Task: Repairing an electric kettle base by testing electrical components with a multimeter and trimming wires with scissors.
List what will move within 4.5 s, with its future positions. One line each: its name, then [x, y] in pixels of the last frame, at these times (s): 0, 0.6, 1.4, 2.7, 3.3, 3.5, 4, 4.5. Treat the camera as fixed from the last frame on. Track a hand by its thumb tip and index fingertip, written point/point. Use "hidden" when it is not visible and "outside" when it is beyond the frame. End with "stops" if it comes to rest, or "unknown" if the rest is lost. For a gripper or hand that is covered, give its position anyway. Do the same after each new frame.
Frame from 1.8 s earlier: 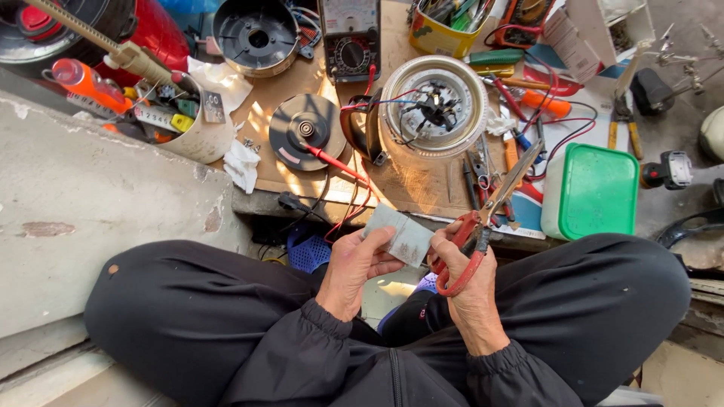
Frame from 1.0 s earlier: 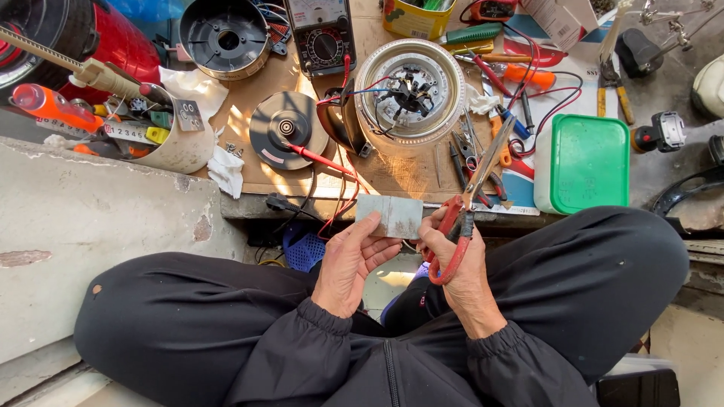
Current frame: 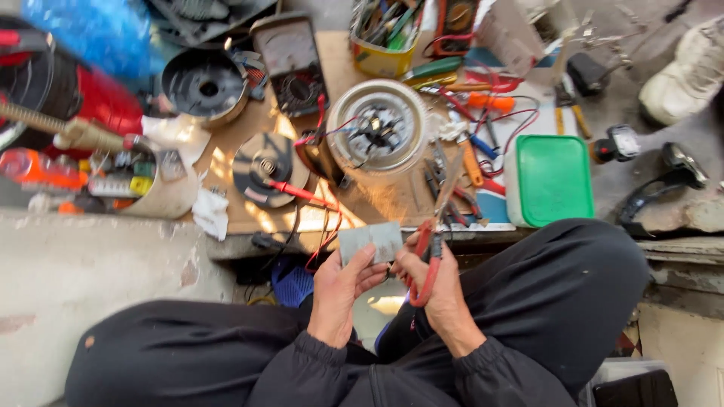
red-handled scissors: [436, 224] [423, 219] [416, 218] [445, 231] [480, 228] [472, 223] [469, 230] [507, 212]
thin gray rectangular mica sheet: [371, 243] [349, 236] [359, 238] [381, 246] [406, 267] [418, 279] [414, 281] [430, 249]
left hand: [367, 252]/[369, 249] [350, 242]/[348, 241] [360, 245]/[358, 243] [383, 252]/[379, 253] [402, 262]/[406, 263] [422, 271]/[421, 273] [416, 257]/[417, 263] [417, 264]/[413, 261]
right hand: [401, 255]/[407, 245] [406, 237]/[424, 251] [409, 243]/[438, 228] [409, 263]/[421, 249] [438, 255]/[453, 244] [435, 254]/[451, 238] [431, 263]/[447, 247] [454, 238]/[476, 230]

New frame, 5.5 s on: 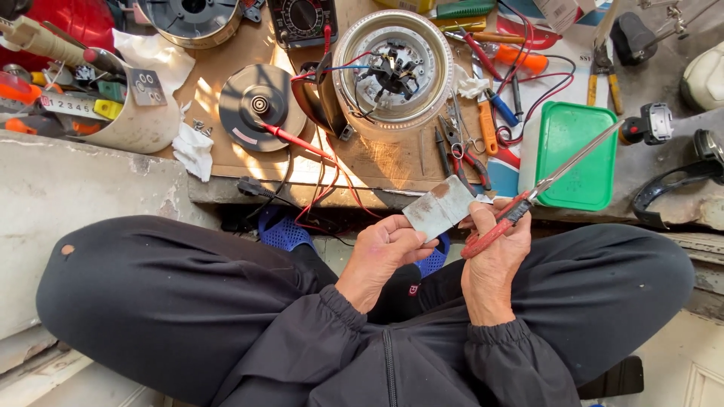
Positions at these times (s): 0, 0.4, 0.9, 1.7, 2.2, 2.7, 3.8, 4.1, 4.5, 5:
red-handled scissors: [533, 193] [540, 198] [548, 234] [456, 247] [455, 248] [457, 247] [455, 246] [455, 247] [454, 247] [444, 248]
thin gray rectangular mica sheet: [439, 208] [443, 205] [445, 176] [474, 152] [464, 156] [464, 159] [462, 160] [463, 161] [463, 159] [451, 161]
left hand: [423, 234]/[424, 226] [427, 238]/[425, 224] [416, 204]/[415, 198] [436, 178]/[441, 177] [430, 179]/[436, 183] [434, 179]/[437, 184] [432, 182]/[435, 187] [432, 183]/[435, 187] [432, 183]/[435, 188] [421, 144]/[434, 145]
right hand: [473, 203]/[497, 203] [480, 203]/[504, 206] [492, 248]/[509, 248] [438, 269]/[437, 273] [442, 266]/[438, 277] [443, 265]/[440, 276] [440, 267]/[441, 277] [438, 269]/[440, 277] [437, 273]/[440, 276] [429, 277]/[439, 288]

